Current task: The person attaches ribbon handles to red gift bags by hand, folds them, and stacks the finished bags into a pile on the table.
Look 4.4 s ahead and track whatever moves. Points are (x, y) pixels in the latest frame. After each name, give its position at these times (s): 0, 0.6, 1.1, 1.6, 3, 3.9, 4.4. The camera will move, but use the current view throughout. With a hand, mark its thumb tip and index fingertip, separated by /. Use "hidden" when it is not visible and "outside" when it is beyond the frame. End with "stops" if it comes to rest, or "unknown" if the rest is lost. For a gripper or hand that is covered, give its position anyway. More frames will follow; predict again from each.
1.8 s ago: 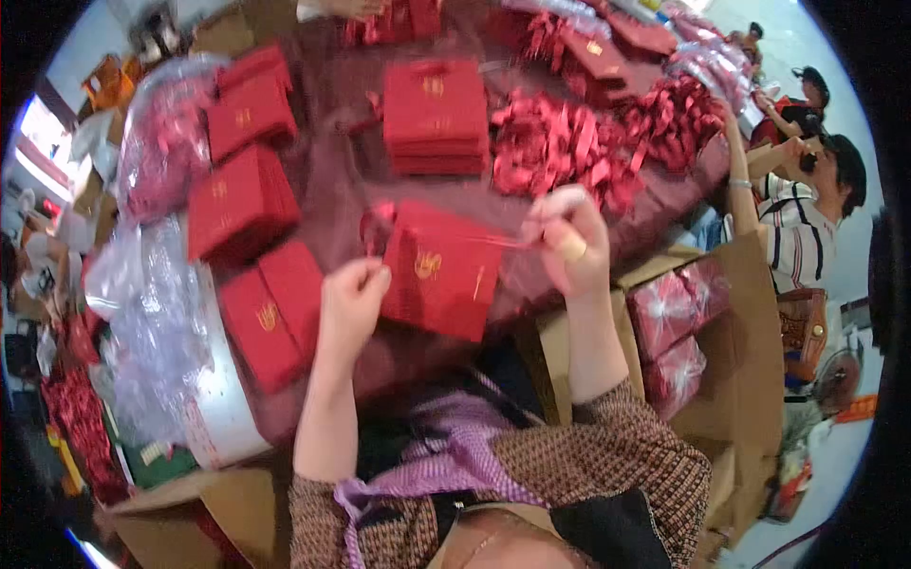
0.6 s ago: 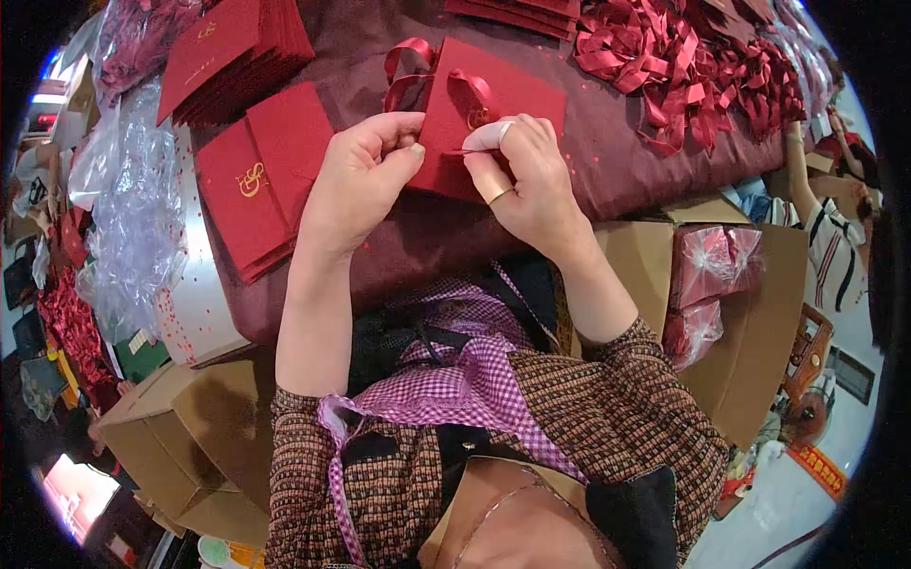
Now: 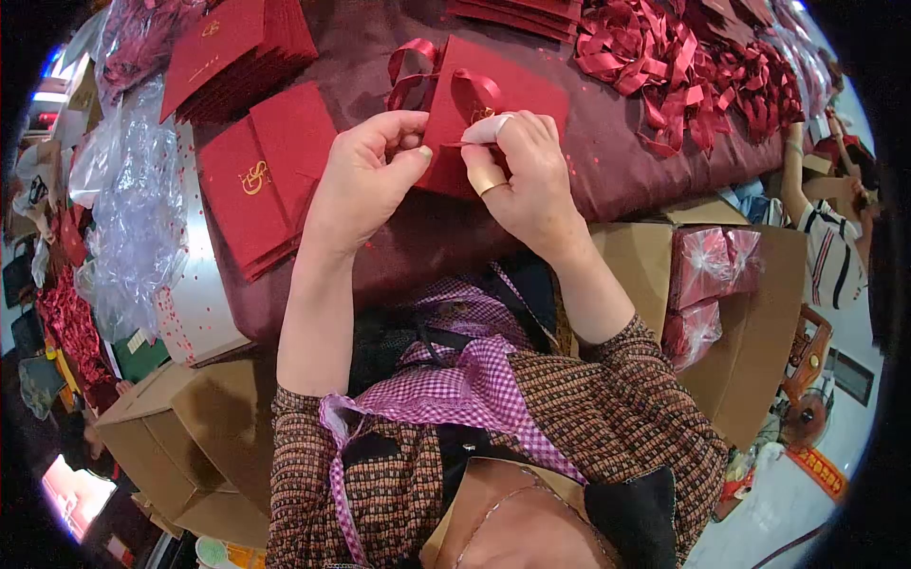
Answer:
right hand: (472, 150)/(478, 144) (455, 159)/(461, 149) (443, 167)/(454, 151) (456, 157)/(464, 149) (463, 163)/(479, 157) (466, 155)/(478, 153) (456, 153)/(470, 154)

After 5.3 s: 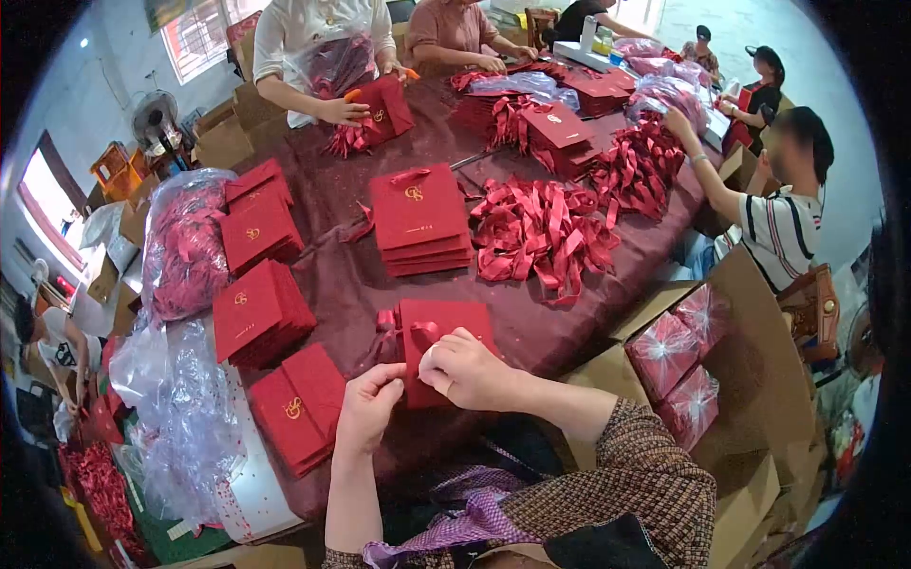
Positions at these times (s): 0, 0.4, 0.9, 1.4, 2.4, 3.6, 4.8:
red gift bag with gold logo: (447, 349) (447, 362) (447, 382) (482, 463) (448, 385) (434, 328) (423, 212)
red satin ribbon: (424, 334) (431, 345) (434, 351) (484, 466) (423, 334) (374, 349) (425, 184)
left hand: (402, 382)/(407, 372) (415, 396)/(411, 392) (407, 408)/(410, 402) (424, 455)/(425, 454) (312, 395)/(314, 376) (388, 380)/(386, 370) (394, 368)/(392, 357)
right hand: (427, 377)/(432, 374) (437, 394)/(441, 385) (471, 413)/(445, 400) (449, 450)/(442, 427) (428, 340)/(452, 342) (472, 319)/(454, 304) (425, 246)/(420, 219)

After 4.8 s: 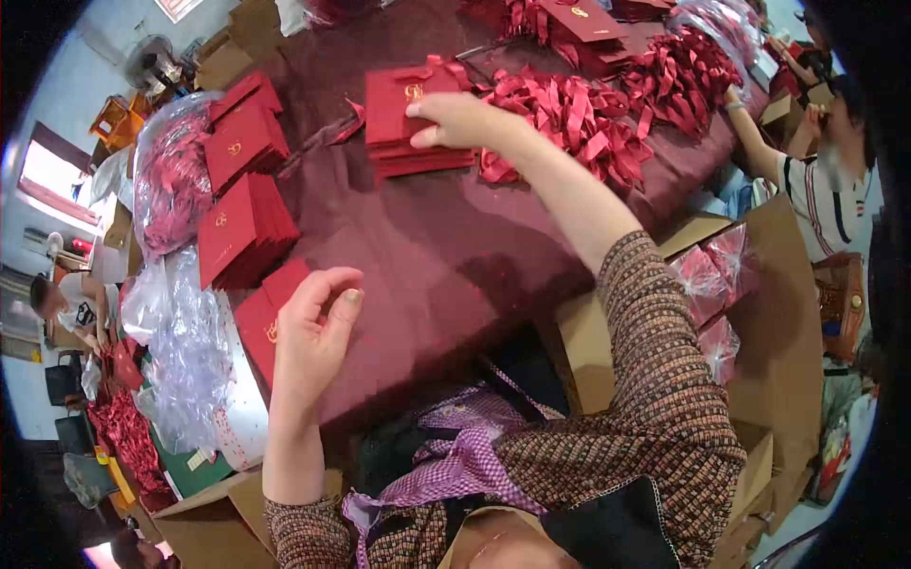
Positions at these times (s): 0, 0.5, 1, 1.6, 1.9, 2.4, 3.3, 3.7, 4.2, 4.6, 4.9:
red gift bag with gold logo: (278, 319) (278, 319) (291, 321) (302, 328) (307, 328) (321, 327) (334, 325) stops
red satin ribbon: hidden hidden (431, 253) (435, 196) (426, 238) (450, 235) (425, 251) (402, 278) (403, 265) (392, 312) (388, 330)
left hand: (356, 292)/(357, 278) (241, 341)/(226, 334) (266, 336)/(247, 334) (258, 333)/(251, 334) (265, 332)/(260, 332) (281, 323)/(276, 321) (296, 315)/(295, 312) (295, 311)/(293, 303) stops
right hand: (416, 143)/(412, 113) (485, 211)/(479, 185) (487, 298)/(473, 301) (426, 232)/(421, 199) (467, 244)/(449, 249) (388, 232)/(392, 219) (361, 204)/(352, 190) (313, 282)/(309, 271) (310, 296)/(317, 287) stops

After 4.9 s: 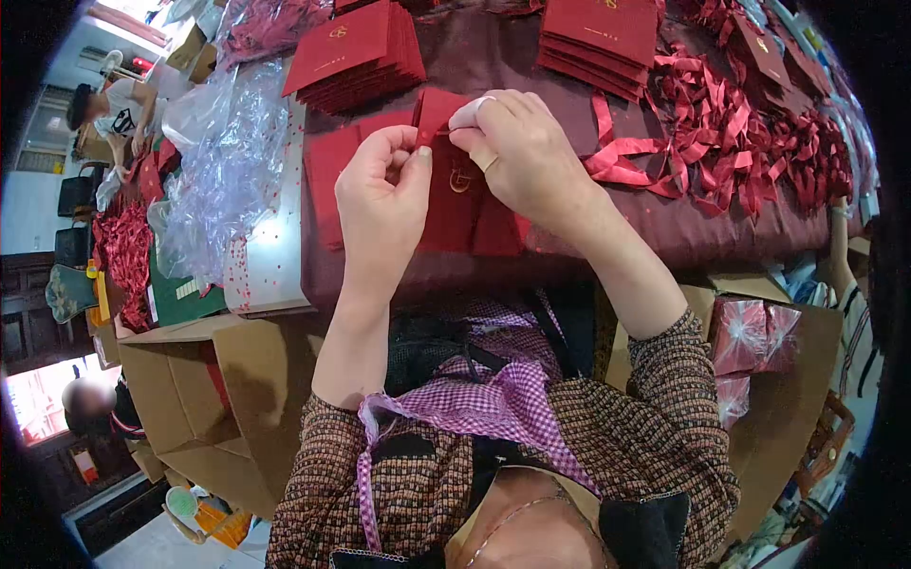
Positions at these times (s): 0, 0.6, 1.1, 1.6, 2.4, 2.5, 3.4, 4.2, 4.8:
red gift bag with gold logo: (470, 176) (479, 187) (485, 192) (496, 186) (477, 205) (475, 202) (435, 183) (453, 156) (469, 154)
red satin ribbon: (527, 213) (520, 230) (541, 239) (555, 218) (439, 142) (427, 137) (501, 135) (474, 114) (463, 114)
left hand: (422, 152)/(422, 138) (433, 153)/(434, 136) (437, 172)/(443, 154) (443, 172)/(446, 155) (337, 143)/(344, 140) (317, 148)/(322, 142) (373, 169)/(366, 173) (392, 164)/(399, 156) (423, 191)/(422, 159)
right hand: (458, 139)/(468, 128) (471, 143)/(473, 129) (482, 161)/(484, 147) (480, 152)/(487, 136) (493, 114)/(489, 115) (496, 107)/(492, 108) (550, 155)/(548, 138) (529, 174)/(527, 157) (453, 191)/(463, 177)

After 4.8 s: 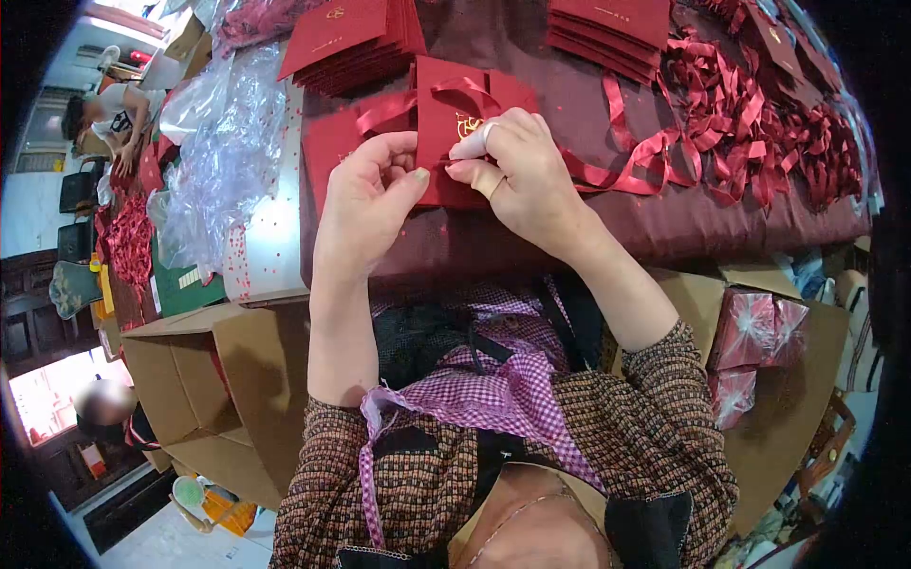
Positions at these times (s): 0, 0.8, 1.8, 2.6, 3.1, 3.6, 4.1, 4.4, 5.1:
red gift bag with gold logo: (474, 135) (492, 132) (499, 148) (481, 204) (461, 218) (376, 110) (391, 152) (441, 166) (466, 179)
red satin ribbon: (467, 92) (475, 97) (482, 98) (385, 137) (394, 132) (251, 136) (272, 161) (332, 152) (363, 163)
red satin ribbon: (605, 174) (605, 174) (605, 174) (605, 174) (605, 174) (545, 209) (630, 207) (598, 220) (608, 199)
left hand: (425, 174)/(424, 141) (449, 178)/(453, 153) (440, 176)/(446, 164) (319, 126)/(341, 124) (421, 138)/(429, 96) (290, 142)/(281, 130) (315, 158)/(311, 137) (376, 158)/(365, 135) (410, 168)/(405, 150)
right hand: (457, 174)/(468, 160) (480, 177)/(483, 166) (504, 178)/(486, 142) (484, 134)/(488, 130) (453, 125)/(445, 128) (510, 96)/(507, 72) (509, 149)/(507, 142) (512, 127)/(509, 110) (457, 134)/(458, 124)

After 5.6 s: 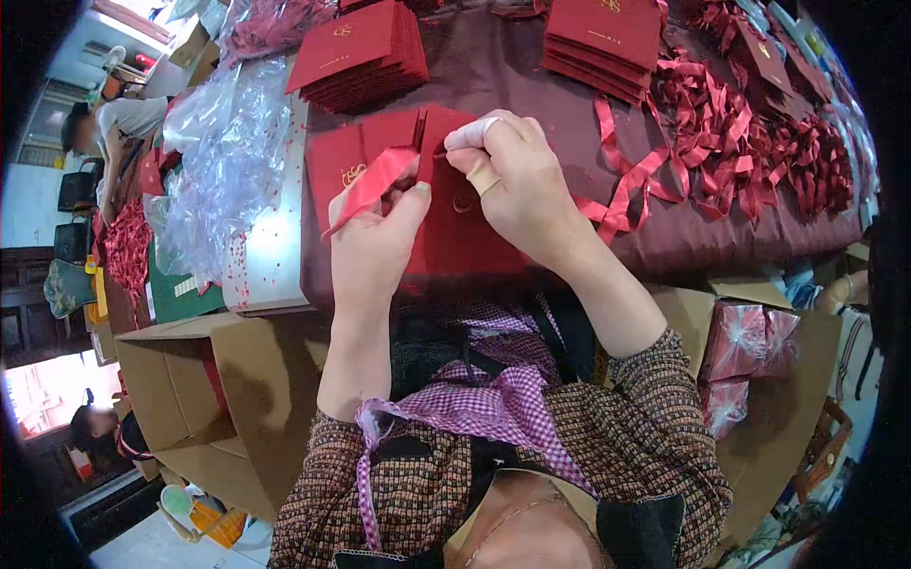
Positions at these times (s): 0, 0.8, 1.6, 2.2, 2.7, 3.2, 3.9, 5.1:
red gift bag with gold logo: (470, 196) (481, 208) (492, 202) (484, 199) (508, 195) (501, 188) (480, 184) (495, 173)
red satin ribbon: (374, 181) (429, 201) (407, 140) (386, 138) (418, 241) (422, 127) (415, 120) (434, 113)
red satin ribbon: (595, 213) (596, 212) (542, 242) (506, 168) (487, 157) (489, 155) (493, 167) (482, 145)
left hand: (421, 187)/(417, 169) (430, 202)/(430, 179) (429, 180)/(432, 160) (408, 173)/(420, 164) (333, 161)/(338, 150) (429, 207)/(421, 195) (407, 174)/(401, 175) (433, 198)/(434, 173)
right hand: (459, 157)/(462, 149) (465, 168)/(467, 158) (463, 167)/(455, 137) (503, 101)/(497, 96) (503, 119)/(516, 120) (489, 107)/(494, 107) (554, 205)/(560, 193) (473, 211)/(483, 204)

